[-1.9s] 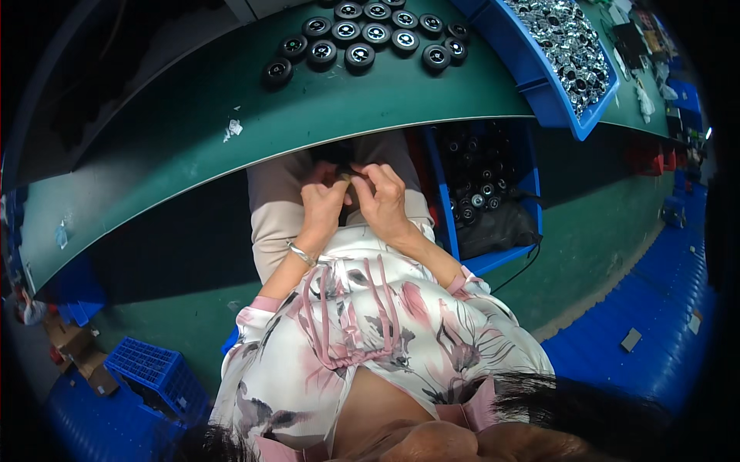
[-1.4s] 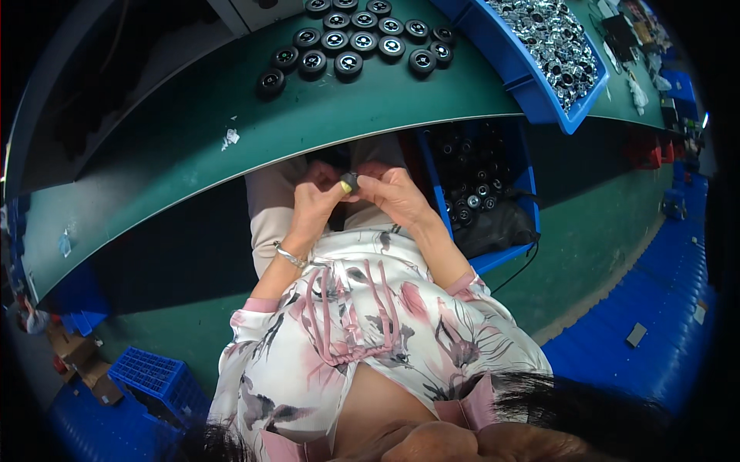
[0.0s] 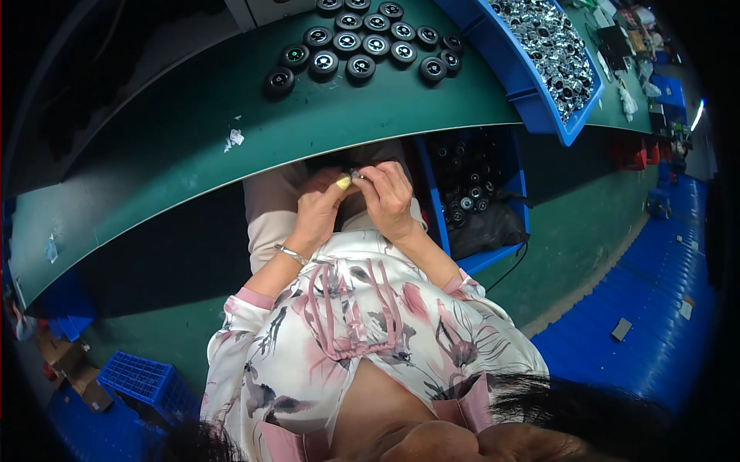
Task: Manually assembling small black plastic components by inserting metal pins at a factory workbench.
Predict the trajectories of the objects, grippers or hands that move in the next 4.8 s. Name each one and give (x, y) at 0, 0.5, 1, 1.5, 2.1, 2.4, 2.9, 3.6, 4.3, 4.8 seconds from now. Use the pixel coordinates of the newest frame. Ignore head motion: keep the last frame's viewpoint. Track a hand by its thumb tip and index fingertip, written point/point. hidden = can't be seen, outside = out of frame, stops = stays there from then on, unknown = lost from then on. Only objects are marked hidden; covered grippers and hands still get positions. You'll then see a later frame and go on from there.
black toy wheel: (350, 178) (350, 175) (342, 177) (347, 179) (340, 170) (341, 166) (349, 188) (342, 179) stops
chrome hub insert: (356, 176) (355, 175) hidden hidden hidden hidden hidden hidden (348, 183) (346, 188)
left hand: (342, 181)/(348, 183) (340, 181)/(347, 172) (338, 179)/(337, 169) (338, 180)/(342, 173) (335, 173)/(338, 165) (336, 174)/(335, 167) (359, 201)/(351, 186) (337, 182)/(334, 171) (353, 190)/(344, 172) (345, 188)/(342, 174)
right hand: (362, 177)/(365, 172) (360, 175)/(365, 171) (355, 179)/(359, 165) (348, 178)/(355, 166) (346, 180)/(353, 170) (348, 180)/(352, 162) (358, 203)/(360, 184) (343, 193)/(350, 173) (353, 192)/(355, 172) (354, 189)/(350, 178)

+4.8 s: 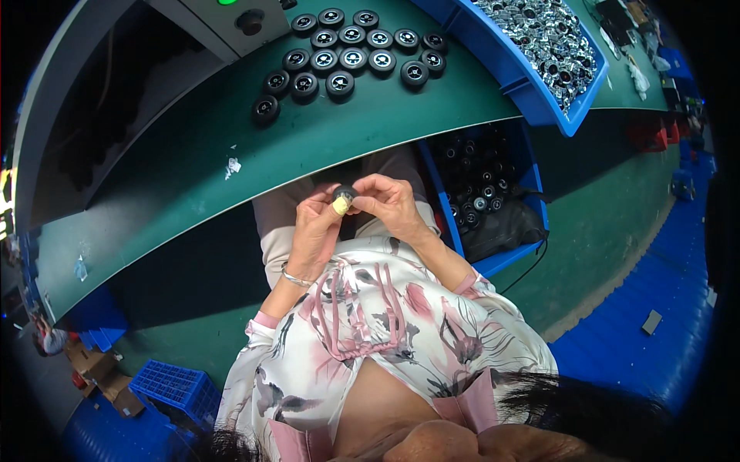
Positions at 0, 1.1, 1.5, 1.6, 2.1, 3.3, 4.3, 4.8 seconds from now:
black toy wheel: (345, 196) (338, 189) (344, 205) (342, 207) (333, 208) (337, 193) stops
left hand: (345, 201)/(343, 187) (333, 190)/(340, 184) (347, 213)/(342, 205) (348, 216)/(341, 209) (335, 208)/(331, 206) (335, 196)/(332, 194) (339, 198)/(338, 186) (342, 200)/(342, 187)
right hand: (355, 201)/(351, 191) (345, 195)/(351, 182) (354, 205)/(350, 196) (355, 206)/(352, 199) (340, 215)/(343, 203) (347, 198)/(351, 187) (348, 193)/(346, 183) (349, 192)/(349, 191)

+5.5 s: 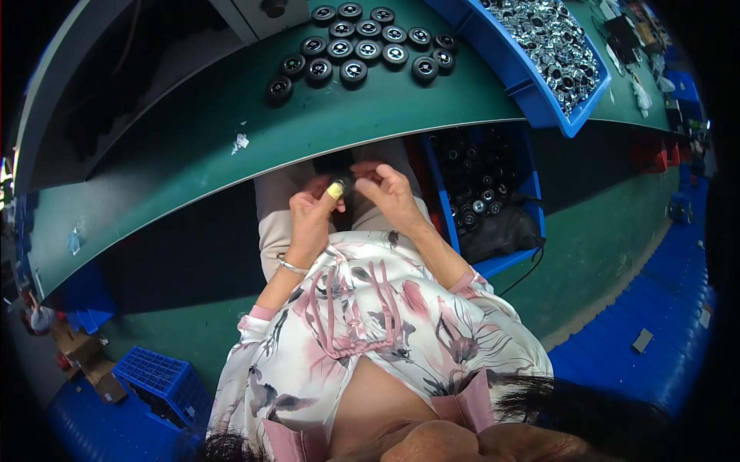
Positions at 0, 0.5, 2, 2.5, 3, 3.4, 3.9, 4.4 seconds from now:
left hand: (338, 188)/(339, 183) (338, 189)/(339, 184) (334, 183)/(349, 188) (334, 182)/(351, 187) (339, 189)/(350, 186) (340, 188)/(348, 184) (347, 195)/(349, 188) (350, 199)/(348, 190)
right hand: (359, 181)/(355, 172) (352, 199)/(348, 177) (347, 205)/(355, 178) (347, 207)/(357, 182) (350, 207)/(350, 181) (355, 202)/(353, 180) (357, 201)/(360, 198) (358, 190)/(359, 185)

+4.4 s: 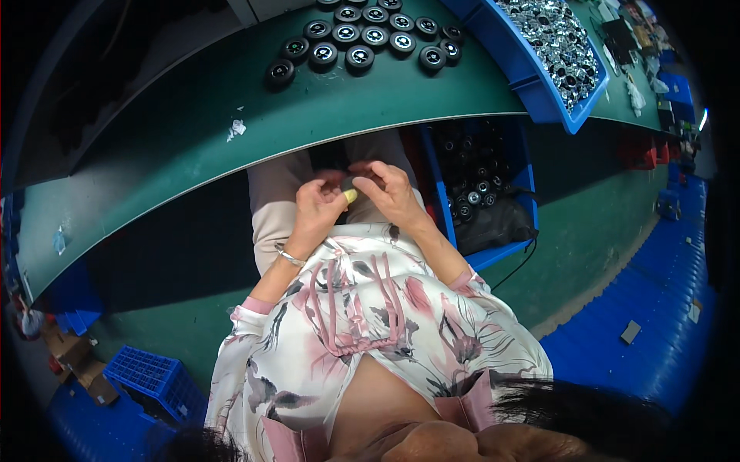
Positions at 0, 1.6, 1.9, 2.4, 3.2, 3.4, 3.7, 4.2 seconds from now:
black toy wheel: (349, 185) (353, 191) (354, 192) (354, 184) (382, 169) (380, 172) stops
chrome hub insert: hidden (354, 191) (356, 192) (355, 182) (374, 174) stops
left hand: (348, 189)/(345, 181) (343, 185)/(357, 179) (342, 184)/(359, 183) (336, 174)/(355, 177) (359, 175)/(378, 171) (367, 177)/(378, 176) stops
right hand: (356, 180)/(357, 175) (347, 205)/(357, 179) (348, 208)/(359, 184) (348, 198)/(356, 173) (375, 184)/(372, 157) (393, 180)/(371, 163) (387, 166)/(379, 171) (385, 166)/(377, 167)

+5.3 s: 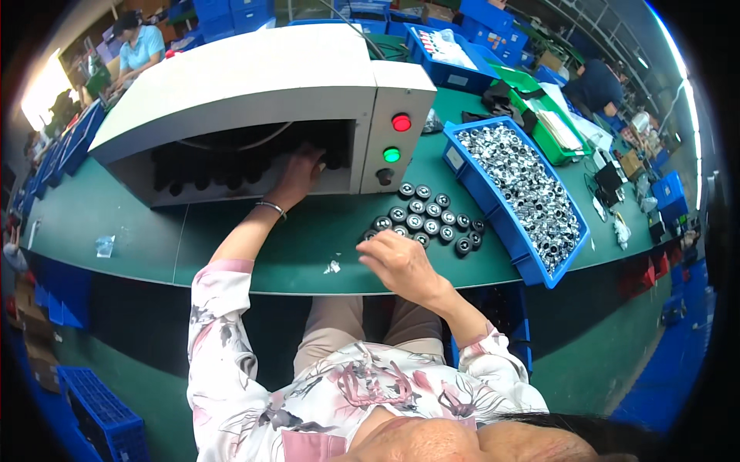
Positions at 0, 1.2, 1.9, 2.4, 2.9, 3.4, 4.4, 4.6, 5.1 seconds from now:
left hand: (315, 165)/(321, 154) (374, 326)/(374, 323) (371, 327)/(370, 313) (374, 329)/(377, 315) (377, 326)/(373, 317) (375, 329)/(375, 323) (375, 325)/(374, 315) (376, 325)/(379, 315) (380, 330)/(380, 313)
right hand: (370, 258)/(368, 248) (381, 329)/(388, 324) (377, 337)/(381, 336) (380, 332)/(381, 331) (384, 323)/(380, 319) (383, 327)/(382, 328) (378, 330)/(378, 332) (380, 331)/(380, 332) (388, 325)/(383, 326)

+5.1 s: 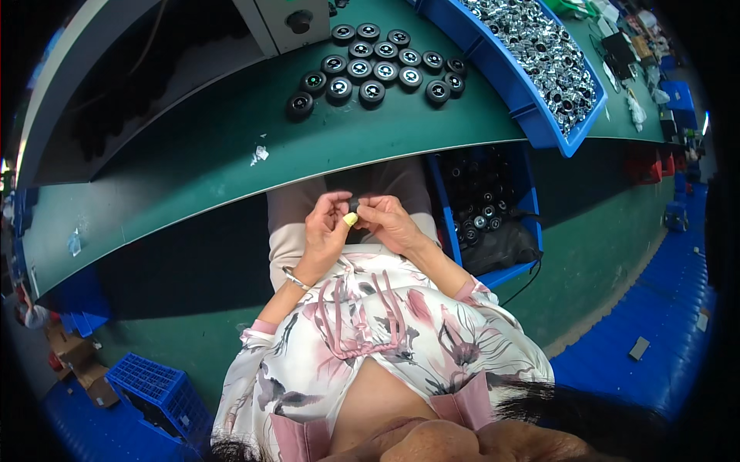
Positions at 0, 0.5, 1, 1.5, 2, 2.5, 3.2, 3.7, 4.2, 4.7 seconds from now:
black toy wheel: (353, 207) (354, 203) (357, 200) (351, 203) (352, 210) (363, 210) (377, 187) (387, 194) (380, 194) (380, 196)
chrome hub insert: hidden hidden hidden hidden hidden hidden (515, 84) (397, 197) (390, 198) (382, 199)
left hand: (353, 216)/(350, 195) (352, 214)/(349, 192) (355, 211)/(353, 189) (347, 215)/(346, 189) (352, 215)/(354, 195) (356, 215)/(359, 203) (370, 191)/(379, 184) (380, 197)/(389, 192) (375, 192)/(386, 190) (380, 202)/(385, 191)
right hand: (361, 208)/(356, 210) (363, 206)/(358, 205) (366, 204)/(361, 199) (369, 204)/(368, 195) (359, 215)/(360, 216) (394, 200)/(398, 194) (513, 100)/(522, 83) (398, 208)/(399, 189) (393, 205)/(391, 189) (387, 204)/(388, 186)

